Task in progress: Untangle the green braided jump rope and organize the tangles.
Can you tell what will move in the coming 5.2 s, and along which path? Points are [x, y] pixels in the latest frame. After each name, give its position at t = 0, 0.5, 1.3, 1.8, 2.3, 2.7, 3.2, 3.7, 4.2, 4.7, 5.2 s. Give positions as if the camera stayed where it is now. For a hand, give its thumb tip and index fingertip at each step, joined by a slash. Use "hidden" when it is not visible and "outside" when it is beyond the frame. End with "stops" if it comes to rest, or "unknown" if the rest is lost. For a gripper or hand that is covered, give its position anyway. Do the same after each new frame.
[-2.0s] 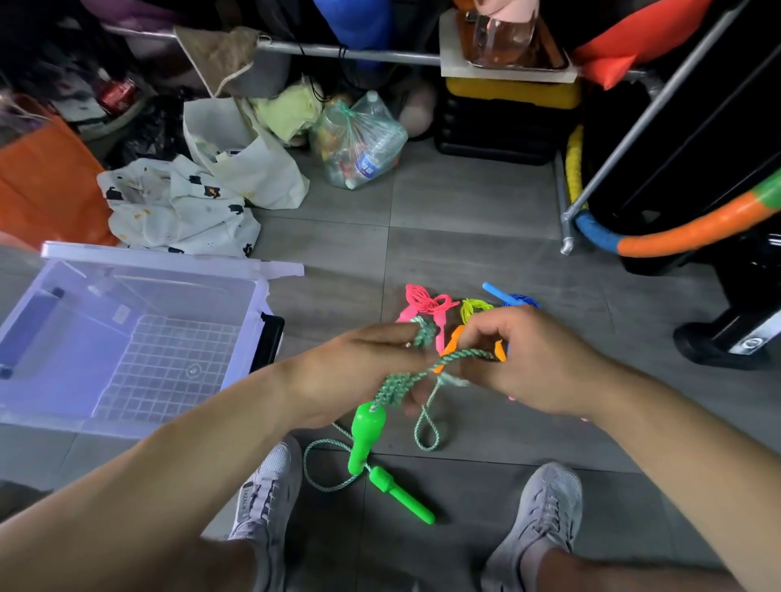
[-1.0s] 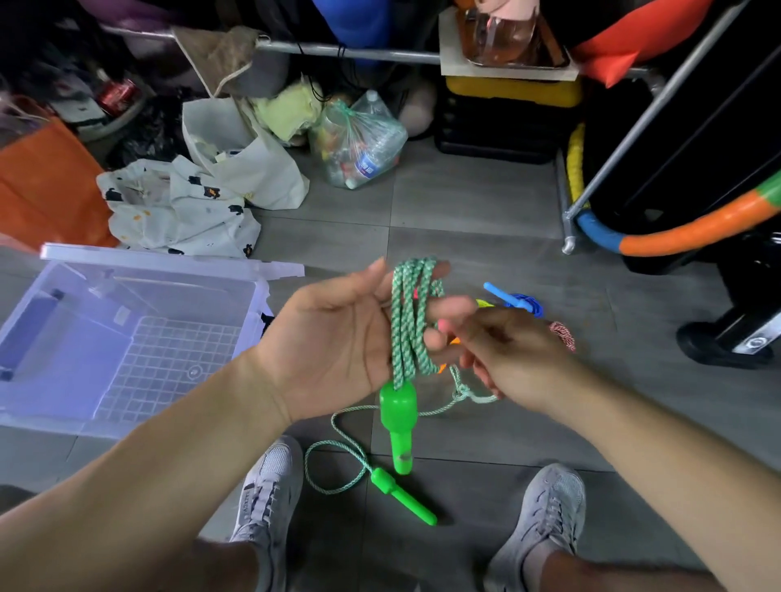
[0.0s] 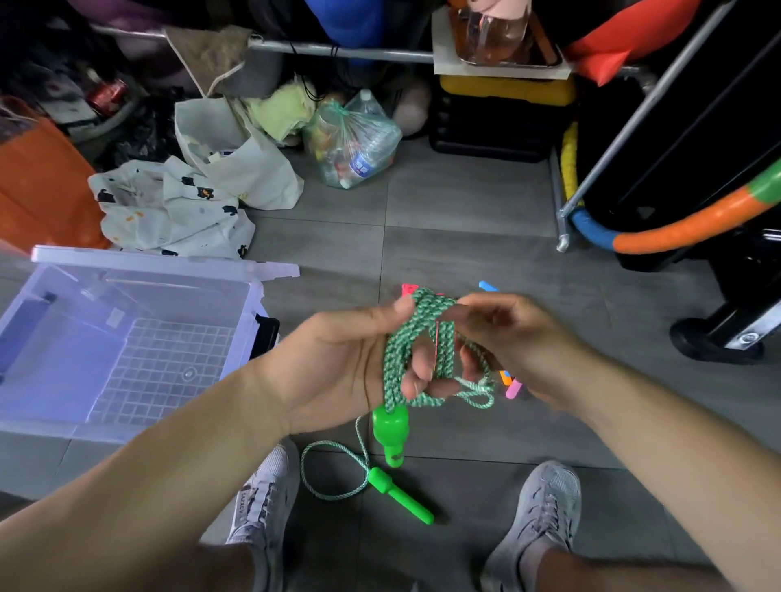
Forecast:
green braided jump rope: [403, 348] [386, 316] [390, 322] [377, 332] [380, 348] [418, 336] [375, 290] [394, 351] [407, 336] [383, 302] [425, 368]
left hand: [426, 309]/[462, 342] [352, 241]/[416, 277] [413, 352]/[430, 331] [401, 312]/[407, 271] [402, 334]/[426, 314] [429, 367]/[454, 360] [296, 202]/[405, 232] [411, 287]/[435, 328] [388, 254]/[467, 332] [322, 226]/[414, 263] [412, 281]/[484, 352]
right hand: [450, 316]/[436, 327] [402, 398]/[418, 414] [442, 333]/[450, 369] [420, 348]/[406, 385] [461, 299]/[457, 331] [464, 275]/[461, 297] [432, 334]/[416, 346] [424, 392]/[403, 401] [475, 286]/[478, 307] [403, 398]/[445, 416] [482, 282]/[483, 314]

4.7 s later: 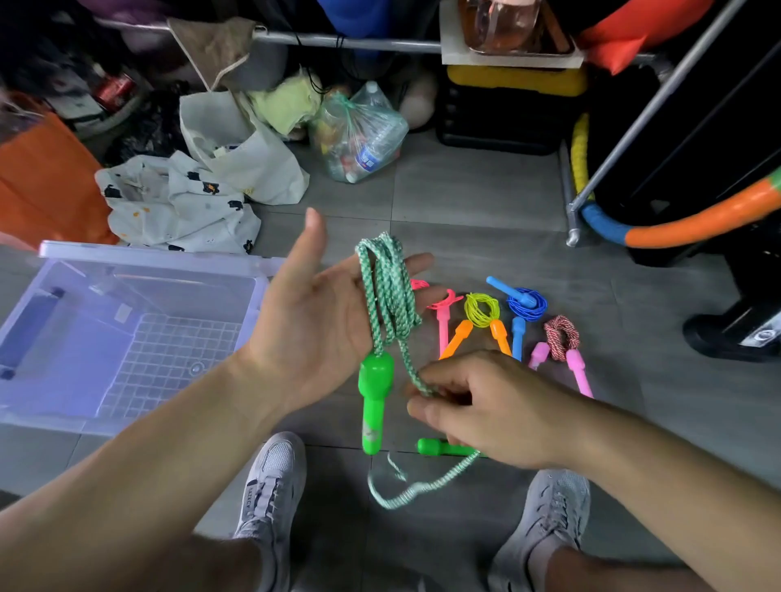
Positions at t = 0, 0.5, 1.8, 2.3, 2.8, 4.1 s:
green braided jump rope: [390, 299] [433, 367] [411, 338] [396, 305] [438, 343] [455, 363]
left hand: [328, 221]/[422, 259] [421, 277]/[494, 350] [389, 254]/[476, 318] [375, 242]/[429, 286] [453, 373]/[461, 382] [423, 303]/[438, 337]
right hand: [411, 397]/[454, 416] [492, 278]/[493, 311] [465, 296]/[461, 324] [426, 402]/[454, 417] [485, 286]/[495, 322] [524, 244]/[506, 250]

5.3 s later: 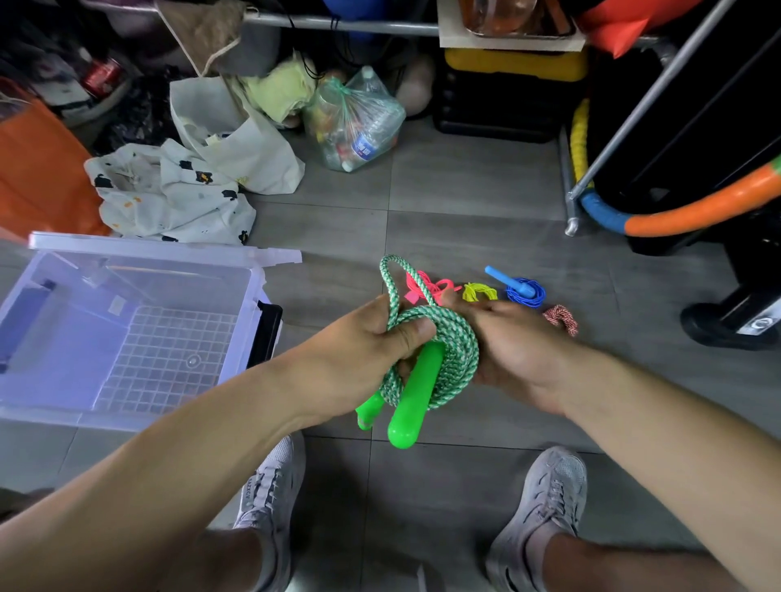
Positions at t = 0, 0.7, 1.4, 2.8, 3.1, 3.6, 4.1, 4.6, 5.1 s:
green braided jump rope: [442, 354] [436, 317] [413, 312] [416, 294] [423, 300] [436, 328] [435, 326] [444, 318] [455, 326]
left hand: [429, 324]/[434, 337] [420, 296]/[432, 294] [404, 282]/[381, 292] [393, 272]/[388, 284] [398, 276]/[396, 274] [416, 296]/[417, 303] [419, 300]/[426, 305] [422, 292]/[429, 305] [435, 309]/[444, 310]
right hand: [434, 287]/[417, 316] [411, 352]/[390, 323] [432, 330]/[411, 331] [546, 209]/[530, 250] [513, 225]/[498, 246] [517, 223]/[503, 253] [470, 257]/[427, 290] [518, 236]/[510, 245] [463, 277]/[428, 292]

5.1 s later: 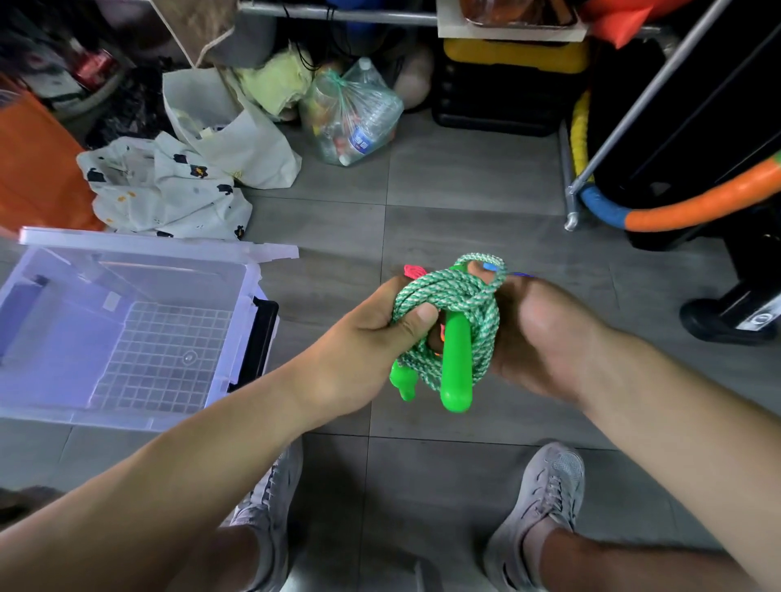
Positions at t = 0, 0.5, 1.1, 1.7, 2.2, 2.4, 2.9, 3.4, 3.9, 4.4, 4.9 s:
green braided jump rope: [451, 323] [418, 304] [410, 299] [402, 285] [420, 320] [426, 324] [407, 287] [383, 290] [386, 293] [383, 288] [391, 275]
left hand: [431, 306]/[440, 307] [401, 280]/[400, 286] [380, 270]/[385, 284] [367, 257]/[369, 262] [406, 293]/[419, 291] [411, 309]/[424, 302] [397, 288]/[406, 280] [383, 279]/[380, 280] [375, 287]/[385, 290] [365, 283]/[379, 279] [372, 273]/[385, 269]
right hand: [461, 273]/[425, 289] [405, 345]/[393, 308] [465, 364]/[436, 329] [460, 305]/[461, 328] [433, 313]/[429, 313] [446, 307]/[443, 299] [402, 361]/[430, 338] [421, 340]/[420, 308] [397, 377]/[383, 353] [419, 360]/[408, 335] [422, 352]/[420, 313]

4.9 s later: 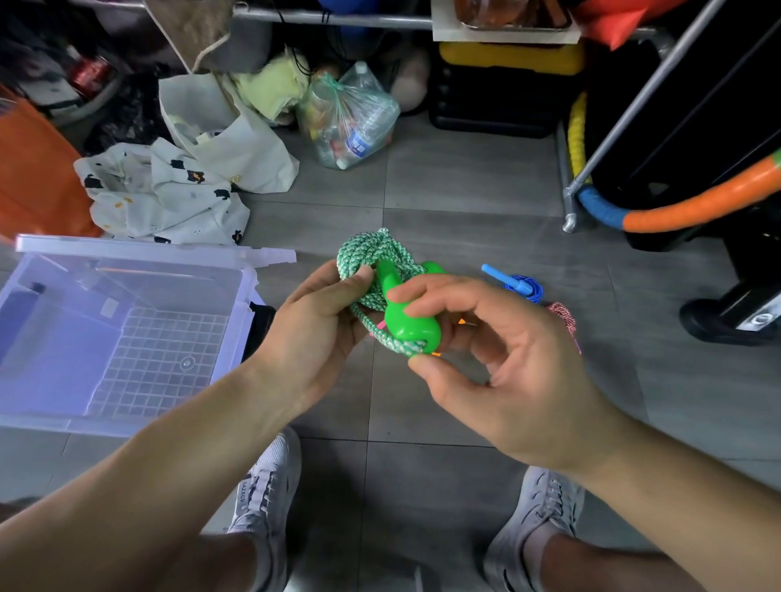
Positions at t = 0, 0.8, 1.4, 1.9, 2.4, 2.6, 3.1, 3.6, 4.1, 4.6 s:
green braided jump rope: [384, 281] [410, 319] [416, 318] [432, 342] [465, 283] [462, 290] [445, 316] [429, 290] [420, 295] [246, 276]
left hand: [366, 279]/[380, 274] [393, 289]/[417, 302] [398, 286]/[419, 293] [414, 290]/[439, 299] [428, 354]/[433, 317] [440, 379]/[447, 337] [436, 295]/[451, 314] [426, 286]/[438, 301] [415, 282]/[420, 310] [166, 253]/[198, 278]
right hand: [415, 359]/[411, 319] [430, 311]/[430, 291] [421, 307]/[441, 264] [436, 300]/[430, 297] [498, 229]/[491, 249] [490, 240]/[486, 262] [460, 262]/[463, 266] [434, 295]/[462, 250] [440, 302]/[440, 276] [203, 280]/[186, 266]

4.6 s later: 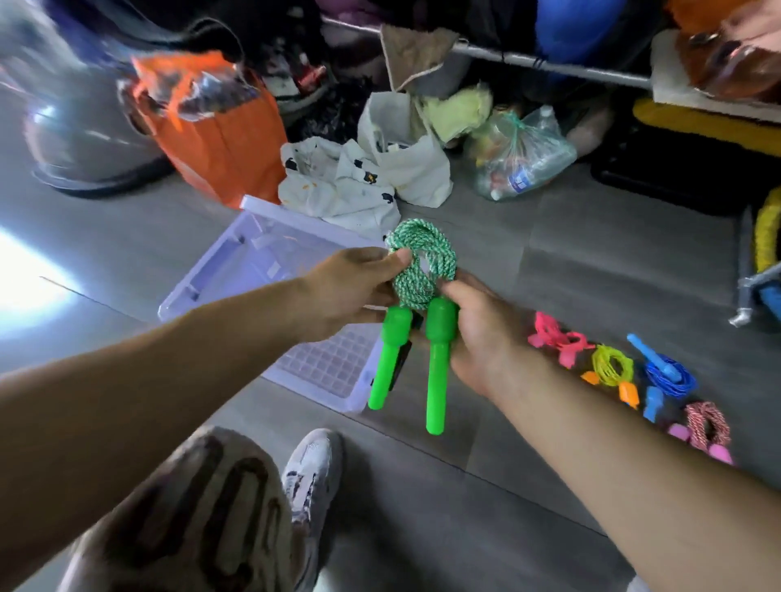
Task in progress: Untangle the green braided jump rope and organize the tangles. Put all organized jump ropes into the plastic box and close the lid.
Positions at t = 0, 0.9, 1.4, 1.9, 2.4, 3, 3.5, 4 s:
green braided jump rope: [419, 278] [282, 288] [284, 290] [296, 295] stops
neon pink jump rope: [558, 337] [558, 337] [558, 337] [558, 337] [558, 337] [549, 325] [526, 329] [485, 276]
left hand: [416, 248]/[412, 273] [277, 296]/[281, 296] [273, 287]/[277, 302] [369, 229]/[368, 233] [522, 318]/[511, 330] [555, 313]/[551, 315] [529, 326]/[523, 323] [477, 277]/[487, 272]
right hand: [425, 277]/[414, 261] [289, 283]/[293, 284] [295, 299]/[298, 284] [433, 271]/[430, 260] [566, 349]/[567, 356] [559, 339]/[551, 331] [538, 331]/[539, 324] [496, 278]/[491, 269]

